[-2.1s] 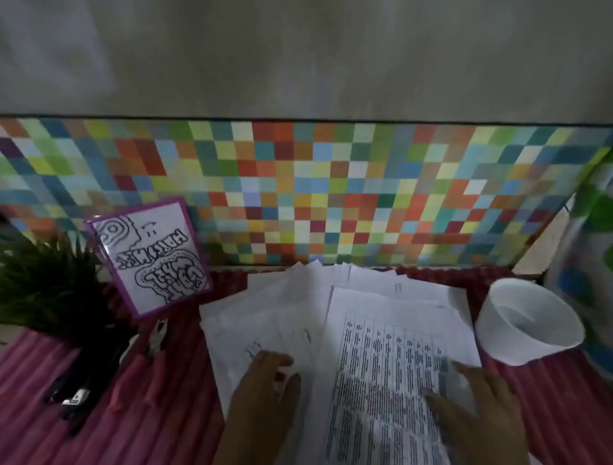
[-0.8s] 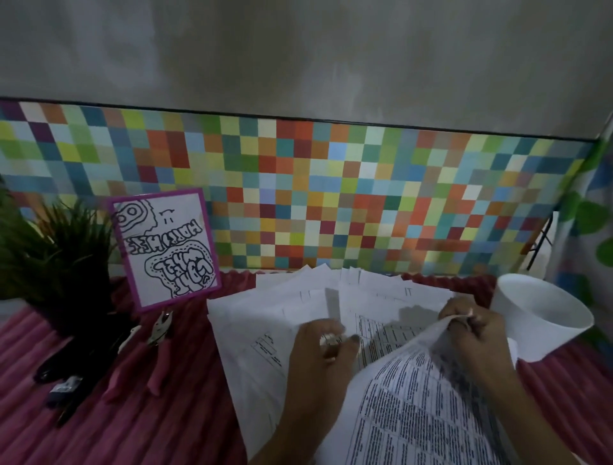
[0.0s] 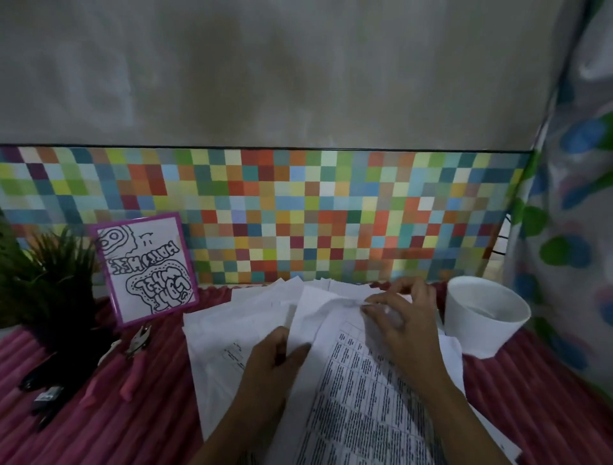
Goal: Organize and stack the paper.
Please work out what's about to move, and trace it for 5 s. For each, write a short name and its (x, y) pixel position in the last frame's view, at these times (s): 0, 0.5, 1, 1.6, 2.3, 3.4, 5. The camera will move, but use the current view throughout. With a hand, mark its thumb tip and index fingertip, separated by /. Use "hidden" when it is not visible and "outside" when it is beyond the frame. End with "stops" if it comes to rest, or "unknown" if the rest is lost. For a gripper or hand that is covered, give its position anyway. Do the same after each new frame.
stack of printed white paper sheets: (359, 393) (351, 379) (394, 347) (406, 381) (399, 347) (383, 371) (350, 392)
left hand: (307, 341)/(294, 360) (301, 341)/(300, 317) (282, 320)/(271, 306) (311, 355)/(303, 334) (349, 354)/(339, 347) (321, 340)/(258, 303) (287, 335)/(280, 351)
right hand: (367, 305)/(365, 300) (393, 289)/(412, 271) (439, 334)/(429, 306) (453, 382)/(445, 356) (439, 346)/(434, 315) (413, 371)/(433, 388) (399, 383)/(387, 340)

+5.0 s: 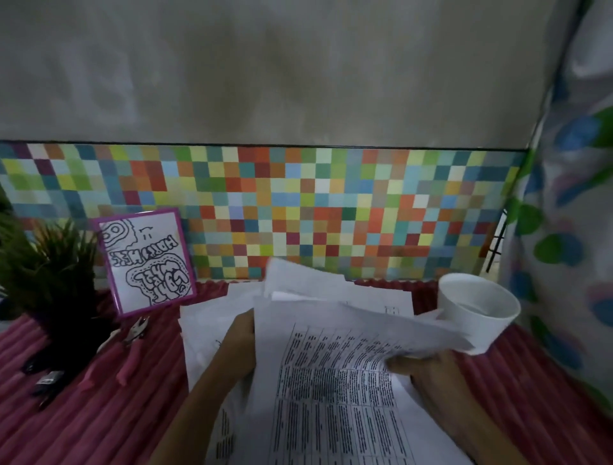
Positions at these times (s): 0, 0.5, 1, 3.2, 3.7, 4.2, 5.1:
stack of printed white paper sheets: (340, 383) (337, 378) (334, 373) (323, 344) (343, 349) (358, 353) (324, 320)

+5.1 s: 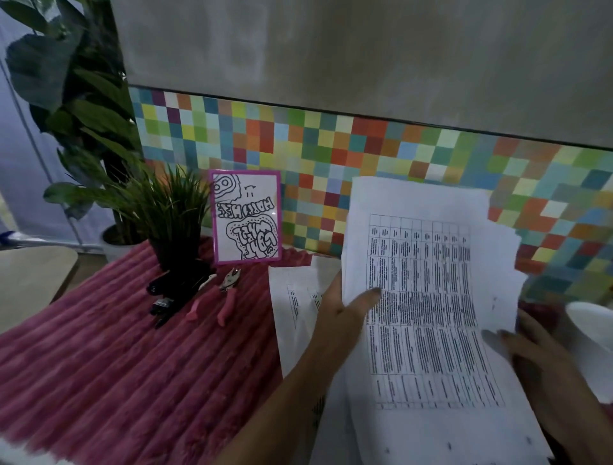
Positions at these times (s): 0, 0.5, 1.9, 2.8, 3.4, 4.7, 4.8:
stack of printed white paper sheets: (426, 316) (500, 321) (470, 327) (450, 327) (461, 293) (479, 237) (465, 247)
left hand: (380, 290)/(375, 264) (346, 329)/(305, 303) (352, 301)/(323, 295) (371, 283)/(377, 285) (391, 292)/(362, 253) (406, 163)/(397, 149) (397, 155)/(373, 155)
right hand: (491, 336)/(482, 309) (540, 345)/(529, 320) (510, 347)/(519, 312) (483, 348)/(481, 317) (496, 337)/(501, 294) (559, 240)/(572, 221) (542, 270)/(548, 240)

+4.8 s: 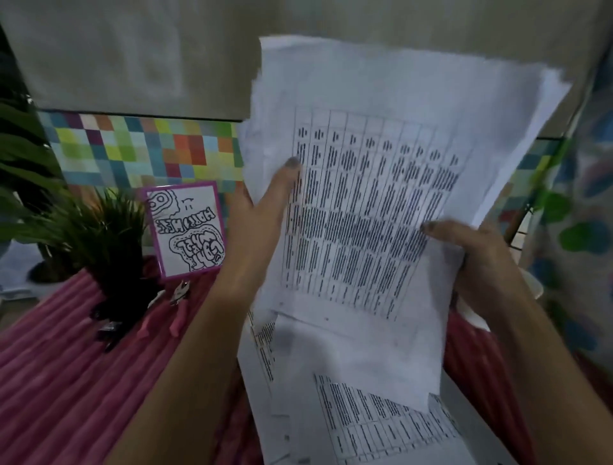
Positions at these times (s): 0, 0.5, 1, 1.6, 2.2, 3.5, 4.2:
stack of printed white paper sheets: (362, 225) (351, 227) (374, 196) (340, 188) (334, 171) (367, 224) (368, 230)
left hand: (296, 159)/(280, 160) (307, 202)/(279, 195) (328, 212)/(315, 195) (291, 187)/(275, 186) (306, 186)/(276, 179) (313, 205)/(308, 187) (327, 230)/(316, 207)
right hand: (419, 234)/(421, 211) (414, 248)/(410, 230) (415, 237)/(425, 204) (409, 238)/(408, 204) (411, 292)/(400, 264) (421, 223)/(424, 210) (423, 251)/(419, 232)

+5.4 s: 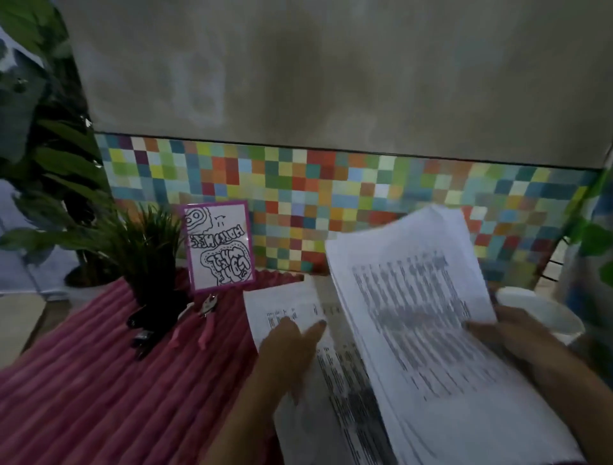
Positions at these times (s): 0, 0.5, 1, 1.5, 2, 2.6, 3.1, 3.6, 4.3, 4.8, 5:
stack of printed white paper sheets: (426, 331) (410, 342) (413, 337) (416, 333) (349, 352) (353, 329) (390, 270) (422, 217) (407, 257) (401, 263) (401, 294)
left hand: (320, 317)/(300, 330) (364, 320)/(355, 294) (344, 292)/(332, 301) (370, 318)/(362, 298) (299, 321)/(269, 317) (304, 300)/(305, 294) (352, 245)/(343, 226) (373, 221)/(345, 194) (362, 255)/(347, 244) (355, 242)/(349, 217) (359, 260)/(344, 218)
right hand: (457, 326)/(459, 317) (448, 363)/(454, 359) unknown

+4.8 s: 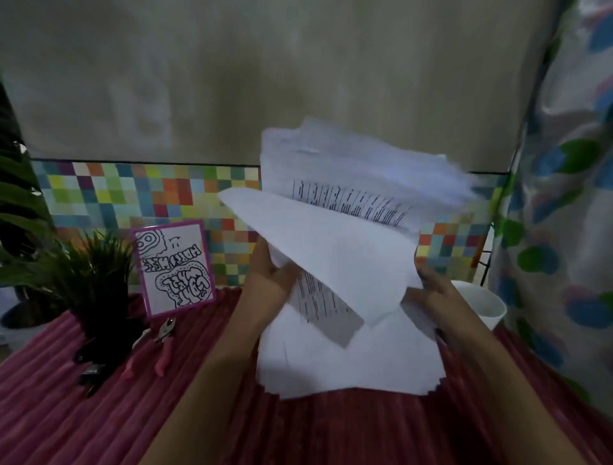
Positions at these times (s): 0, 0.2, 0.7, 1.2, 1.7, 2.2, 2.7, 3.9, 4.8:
stack of printed white paper sheets: (347, 268) (347, 298) (339, 286) (349, 259) (354, 279) (352, 285) (341, 284) (346, 286) (354, 240)
left hand: (303, 253)/(296, 230) (308, 269)/(291, 231) (288, 230)/(285, 215) (302, 233)/(286, 215) (318, 289)/(316, 277) (319, 299)/(319, 280) (304, 275)/(305, 266) (302, 216)/(303, 203) (306, 244)/(312, 237)

